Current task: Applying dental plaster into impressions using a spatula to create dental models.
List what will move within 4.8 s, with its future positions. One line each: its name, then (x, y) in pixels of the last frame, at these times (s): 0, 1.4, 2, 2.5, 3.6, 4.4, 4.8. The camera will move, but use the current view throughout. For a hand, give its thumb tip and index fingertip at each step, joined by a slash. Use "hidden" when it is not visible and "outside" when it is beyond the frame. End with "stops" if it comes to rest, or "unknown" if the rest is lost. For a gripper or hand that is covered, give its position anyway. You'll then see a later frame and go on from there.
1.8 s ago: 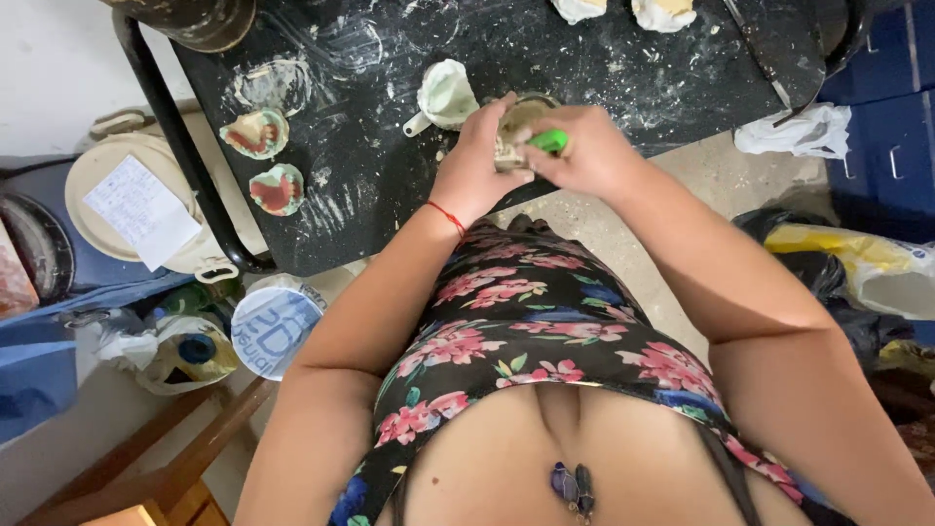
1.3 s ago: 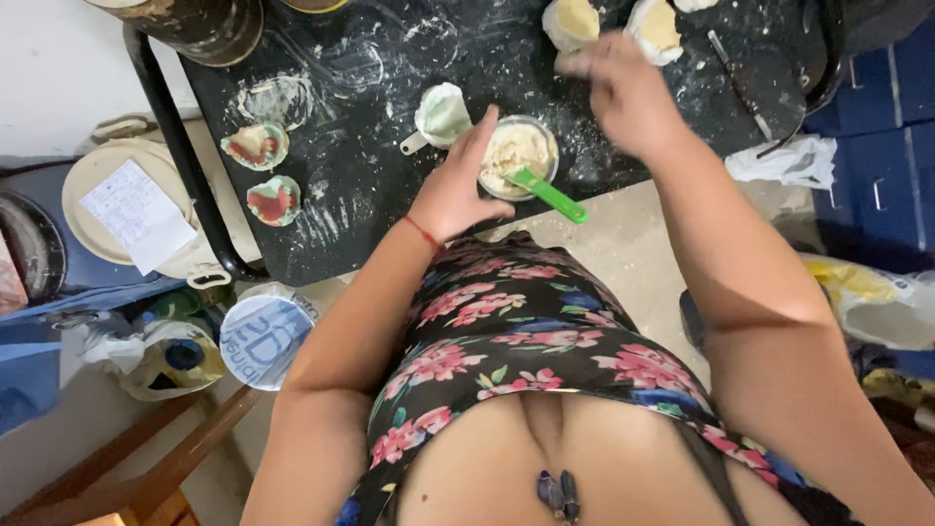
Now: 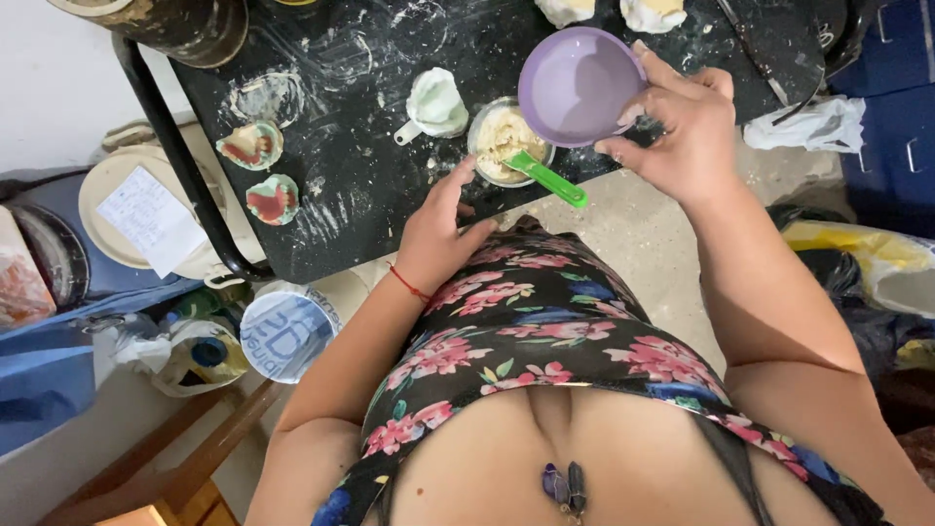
green spatula: (546, 177) (546, 177) (546, 177) (546, 177) (530, 142) (561, 95) (548, 108)
purple plastic bowl: (581, 86) (572, 98) outside hidden hidden hidden hidden
left hand: (492, 224)/(474, 158) (492, 230)/(474, 165) (469, 227)/(443, 166) (458, 216)/(434, 158) (517, 188)/(486, 95) (514, 191)/(477, 87) (484, 165)/(495, 99)
right hand: (597, 145)/(628, 123) (594, 140)/(628, 130) outside outside (507, 146)/(509, 147) (547, 103)/(540, 89) (614, 83)/(611, 93)

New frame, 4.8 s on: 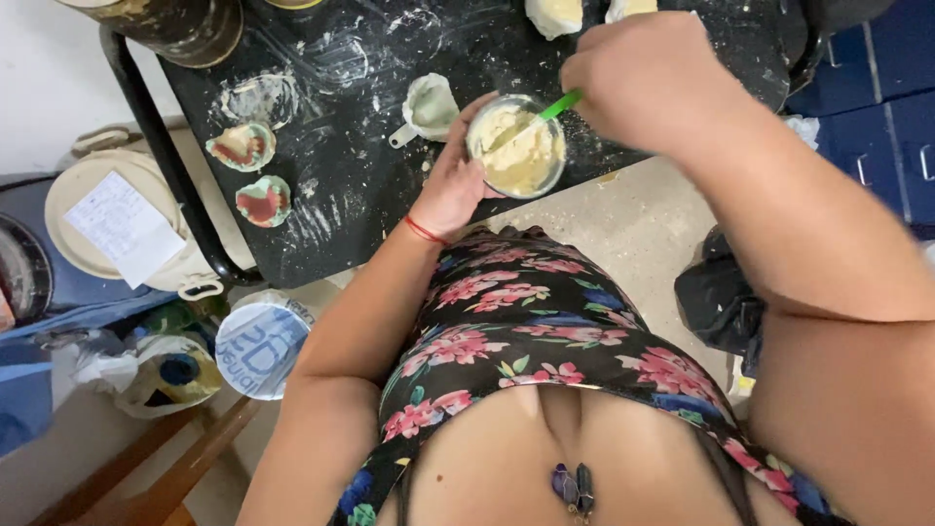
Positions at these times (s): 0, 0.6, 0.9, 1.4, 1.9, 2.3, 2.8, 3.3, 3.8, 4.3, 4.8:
metal mixing cup of plaster: (516, 146) (534, 138) (535, 120) (523, 96) (520, 101) (528, 108) (521, 98) (523, 108) (518, 99) (530, 107) (519, 101)
green spatula: (544, 114) (510, 94) (557, 69) (543, 121) (546, 111) (548, 103) hidden hidden hidden (580, 100) (626, 131)
left hand: (484, 165)/(493, 104) (508, 114)/(528, 76) (502, 93)/(539, 65) (484, 73)/(506, 37) (485, 73)/(517, 48) (486, 79)/(527, 69) (472, 73)/(506, 50) (485, 78)/(518, 60) (473, 70)/(503, 52) (469, 71)/(529, 68) (471, 63)/(517, 61)
right hand: (607, 90)/(604, 100) (527, 44)/(560, 74) (628, 47)/(605, 42) (588, 135)/(587, 142) (590, 104)/(589, 124) (589, 104)/(595, 106) (605, 126)/(602, 132) (588, 105)/(587, 116) (596, 136)/(605, 142) (599, 107)/(593, 107) (651, 150)/(650, 124)

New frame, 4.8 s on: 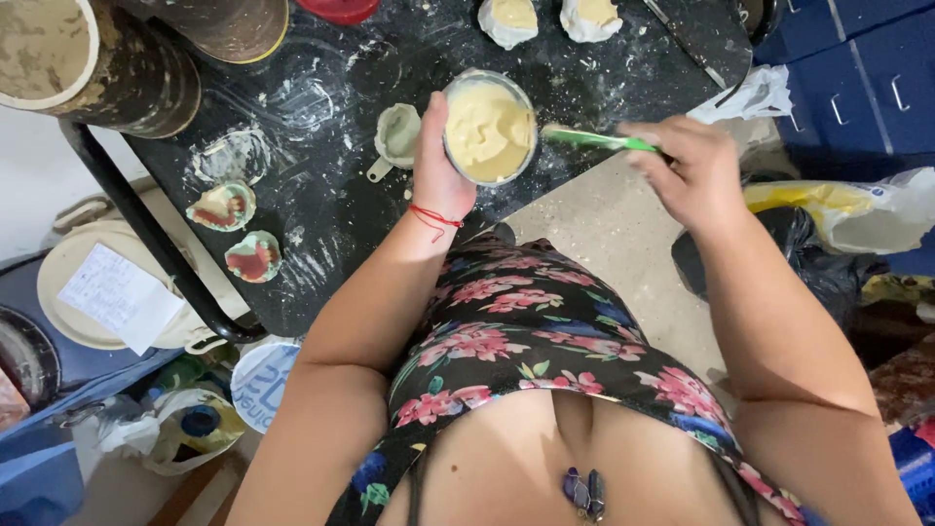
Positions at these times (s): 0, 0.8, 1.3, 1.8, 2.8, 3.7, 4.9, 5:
metal mixing cup of plaster: (488, 129) (530, 178) (545, 168) (503, 130) (501, 128) (509, 133) (519, 149) (514, 146)
green spatula: (599, 140) (508, 155) (528, 135) (532, 164) (519, 155) (526, 149) (530, 138) (546, 120)
left hand: (434, 100)/(480, 88) (476, 115)/(534, 121) (506, 122)/(525, 117) (466, 111)/(462, 84) (452, 107)/(483, 87) (466, 107)/(498, 94) (476, 119)/(511, 112) (464, 119)/(502, 98)
right hand: (626, 157)/(621, 130) (513, 119)/(526, 126) (544, 89)/(579, 115) (538, 179)/(569, 183) (572, 156)/(567, 163) (576, 143)/(590, 157) (570, 131)/(585, 145) (567, 115)/(602, 126)

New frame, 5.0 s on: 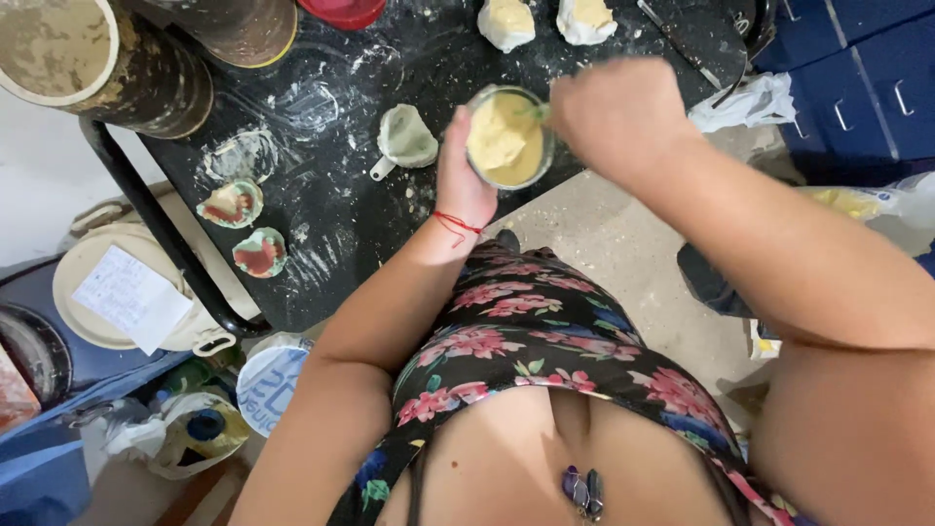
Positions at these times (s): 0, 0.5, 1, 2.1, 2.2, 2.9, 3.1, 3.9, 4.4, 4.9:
metal mixing cup of plaster: (508, 137) (517, 140) (506, 129) (489, 127) (495, 128) (479, 158) (494, 157) stops
green spatula: (539, 113) (531, 115) (521, 148) (607, 136) (590, 138) (549, 160) (574, 146) (607, 205) (593, 161) (571, 156)
pale green dental impression tray with handle: (406, 137) (406, 137) (406, 137) (406, 137) (406, 137) (406, 137) (406, 137) (404, 133) (410, 146) (417, 177)
left hand: (460, 111)/(497, 93) (475, 112)/(506, 104) (462, 103)/(495, 98) (437, 97)/(470, 85) (447, 93)/(477, 83) (435, 142)/(457, 112) (460, 180)/(453, 135) (395, 164)/(372, 147) (391, 175)/(378, 166) (430, 211)/(420, 192)
right hand: (560, 107)/(594, 117) (568, 101)/(589, 126) (562, 142)/(578, 154) (640, 136)/(623, 134) (618, 150)/(614, 132) (569, 166)/(536, 199) (592, 159)/(554, 178) (601, 218)/(575, 226) (587, 206)/(585, 205) (586, 150)/(586, 145)

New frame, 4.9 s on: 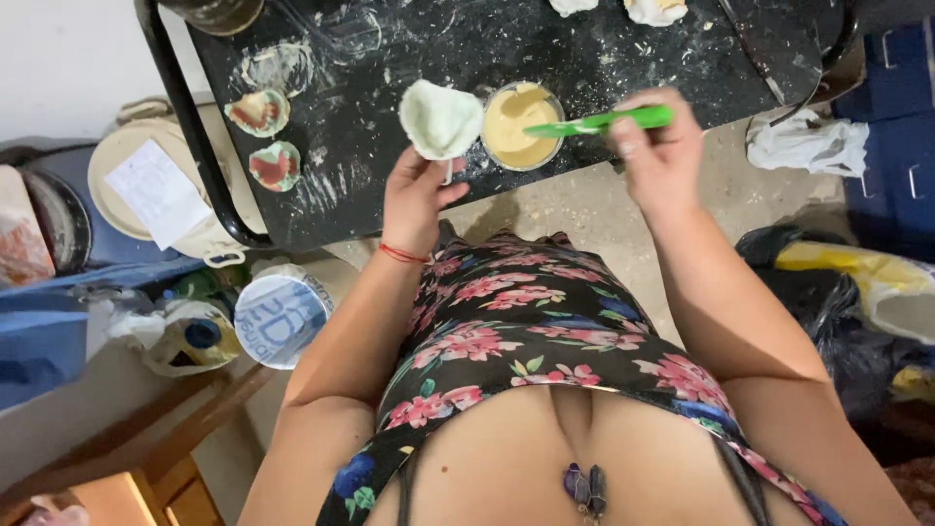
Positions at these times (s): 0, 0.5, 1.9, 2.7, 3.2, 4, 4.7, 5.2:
green spatula: (599, 124) (567, 142) (598, 151) (564, 158) (588, 132) (604, 133) (565, 114) (572, 107)
pale green dental impression tray with handle: (440, 118) (469, 124) (515, 131) (469, 123) (497, 130) (503, 134) (508, 149) (502, 146)
left hand: (446, 159)/(442, 139) (469, 157)/(471, 139) (498, 166)/(499, 166) (466, 153)/(466, 135) (482, 163)/(482, 161) (487, 167)/(489, 171) (497, 179)/(502, 162) (494, 179)/(498, 165)
right hand: (616, 120)/(618, 116) (589, 133)/(580, 128) (609, 178)/(610, 158) (593, 154)/(586, 145) (635, 139)/(627, 125) (626, 157)/(631, 140) (571, 109)/(576, 111) (582, 101)/(584, 105)

